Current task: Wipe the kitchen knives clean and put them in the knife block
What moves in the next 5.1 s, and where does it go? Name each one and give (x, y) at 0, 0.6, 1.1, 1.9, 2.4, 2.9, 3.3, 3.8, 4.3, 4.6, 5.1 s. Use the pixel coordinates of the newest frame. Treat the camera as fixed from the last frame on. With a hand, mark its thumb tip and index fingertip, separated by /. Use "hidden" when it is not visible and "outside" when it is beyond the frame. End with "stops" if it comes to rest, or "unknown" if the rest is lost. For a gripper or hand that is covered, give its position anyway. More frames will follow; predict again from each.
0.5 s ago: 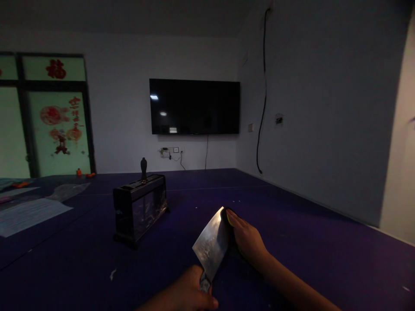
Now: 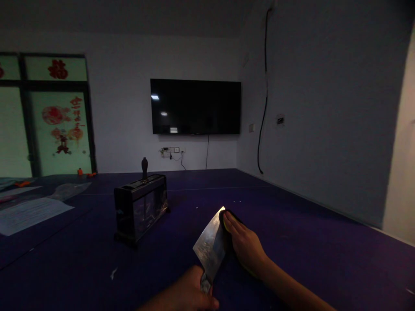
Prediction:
steel cleaver: (212, 244) (213, 245) (213, 246) (214, 246) (214, 246) (213, 246) (209, 239) (206, 238) (210, 240) (214, 245) (213, 248)
yellow and dark gray cloth: (229, 231) (227, 232) (231, 229) (219, 238) (232, 227) (232, 228) (232, 231) (230, 231) (231, 230) (232, 228) (228, 230)
left hand: outside/(210, 289) outside/(209, 293) outside/(210, 295) outside/(211, 293) outside/(210, 295) outside/(210, 294) (213, 307)/(208, 286) (213, 300)/(207, 282) (212, 308)/(209, 289) outside/(211, 292) outside/(211, 295)
right hand: (235, 234)/(222, 218) (232, 234)/(217, 219) (237, 228)/(224, 212) (224, 242)/(209, 230) (237, 226)/(224, 212) (237, 227)/(225, 212) (239, 231)/(225, 216) (239, 234)/(224, 219) (238, 233)/(224, 218) (238, 229)/(225, 213) (235, 231)/(220, 215)

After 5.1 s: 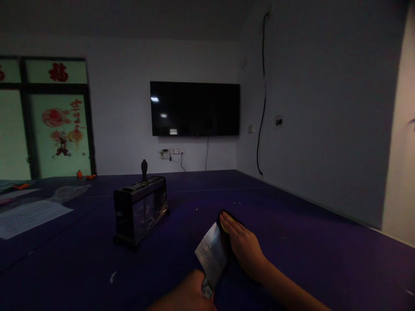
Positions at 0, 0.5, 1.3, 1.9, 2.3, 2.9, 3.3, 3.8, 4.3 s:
steel cleaver: (213, 250) (205, 240) (209, 243) (213, 248) (204, 240) (201, 236) (205, 239) (213, 247) (205, 240)
yellow and dark gray cloth: (228, 232) (226, 233) (225, 234) (224, 235) (219, 238) (219, 238) (220, 239) (220, 238) (217, 240)
left hand: outside/(211, 297) (210, 305)/(208, 286) outside/(208, 292) outside/(212, 294) (211, 302)/(207, 285) (212, 290)/(205, 280) (212, 301)/(206, 286) outside/(211, 294) (212, 302)/(208, 285)
right hand: (234, 233)/(219, 217) (232, 237)/(217, 223) (232, 238)/(217, 223) (230, 237)/(216, 221) (226, 242)/(210, 228) (228, 243)/(210, 230) (227, 245)/(211, 232) (227, 243)/(211, 228) (224, 246)/(207, 232)

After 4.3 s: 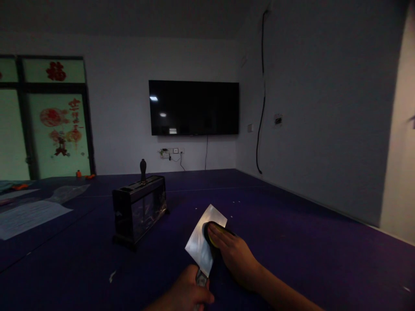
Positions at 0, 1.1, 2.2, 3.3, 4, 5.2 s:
steel cleaver: (204, 239) (198, 233) (211, 247) (198, 235) (203, 239) (208, 241)
left hand: (211, 301)/(206, 284) (207, 282)/(203, 276) outside/(207, 295) (209, 278)/(203, 275) (211, 292)/(205, 282) (212, 302)/(206, 286)
right hand: (223, 245)/(206, 231) (223, 247)/(205, 233) (221, 244)/(207, 230) (221, 249)/(204, 236) (219, 250)/(204, 237) (215, 252)/(201, 242)

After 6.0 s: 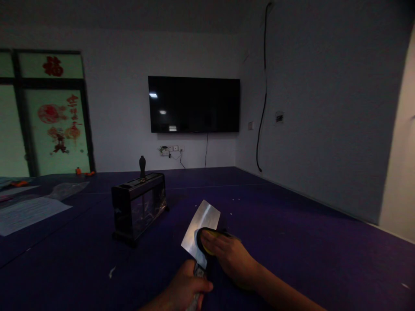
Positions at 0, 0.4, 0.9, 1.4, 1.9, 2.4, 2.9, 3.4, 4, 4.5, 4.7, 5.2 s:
steel cleaver: (200, 233) (195, 230) (194, 230) (201, 232) (211, 236) (208, 235) (203, 231) (192, 229) (200, 231) (209, 234) (207, 233) (203, 230)
yellow and dark gray cloth: (210, 244) (210, 244) (209, 246) (209, 248) (209, 249) (208, 249) (207, 250) (207, 250) (207, 252) (208, 250) (207, 251) (205, 252)
left hand: (212, 285)/(205, 274) (209, 274)/(203, 271) (207, 271)/(201, 270) (210, 283)/(205, 274) (212, 301)/(211, 281) (212, 296)/(209, 279) (211, 284)/(206, 274) (207, 266)/(203, 269) (207, 281)/(204, 271) (216, 298)/(218, 280) (215, 298)/(219, 277) (213, 292)/(217, 259)
right hand: (217, 251)/(200, 241) (216, 253)/(199, 242) (216, 255)/(199, 244) (215, 258)/(198, 247) (214, 260)/(198, 247) (213, 260)/(196, 248) (212, 262)/(196, 250) (213, 263)/(195, 250) (210, 268)/(195, 257) (206, 264)/(193, 252) (206, 266)/(191, 253) (204, 269)/(190, 256)

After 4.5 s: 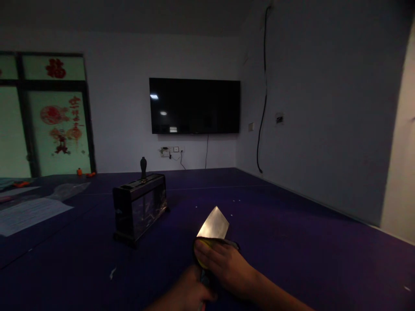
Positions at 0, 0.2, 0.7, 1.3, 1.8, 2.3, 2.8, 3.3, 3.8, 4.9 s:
steel cleaver: (209, 235) (208, 235) (204, 231) (201, 229) (193, 228) (189, 226) (186, 225) (193, 225) (194, 227) (196, 227)
yellow and dark gray cloth: (209, 251) (208, 252) (206, 254) (206, 254) (206, 253) (206, 250) (202, 259) (203, 259) (206, 244) (203, 246)
left hand: (217, 300)/(219, 281) (216, 300)/(220, 279) (214, 294)/(218, 261) (210, 289)/(212, 267) (209, 274)/(205, 271) (208, 272)/(202, 269) (210, 270)/(206, 273) (210, 277)/(209, 271) (209, 278)/(206, 273) (208, 281)/(207, 272)
right hand: (207, 265)/(194, 253) (207, 267)/(192, 254) (205, 271)/(191, 257) (205, 271)/(192, 257) (209, 268)/(193, 254) (214, 263)/(194, 244) (203, 272)/(185, 261) (202, 274)/(187, 260) (216, 259)/(196, 236) (209, 261)/(190, 244)

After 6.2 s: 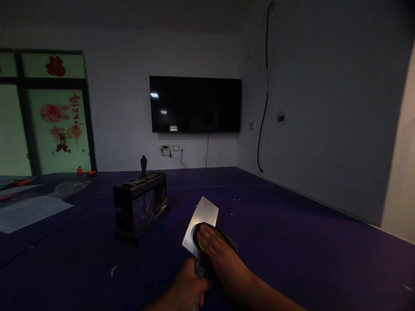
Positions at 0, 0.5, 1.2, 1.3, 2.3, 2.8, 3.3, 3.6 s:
steel cleaver: (200, 228) (199, 229) (207, 227) (205, 227) (205, 227) (204, 232) (205, 232) (208, 229)
left hand: (209, 284)/(208, 271) (210, 282)/(208, 272) (217, 288)/(212, 275) (215, 288)/(211, 272) (214, 289)/(209, 270) (214, 288)/(209, 274) (210, 291)/(208, 275) (213, 294)/(214, 277)
right hand: (216, 260)/(195, 237) (219, 250)/(200, 232) (207, 263)/(189, 246) (211, 260)/(191, 242) (208, 264)/(191, 242) (215, 249)/(198, 230) (219, 247)/(201, 228) (206, 257)/(191, 238)

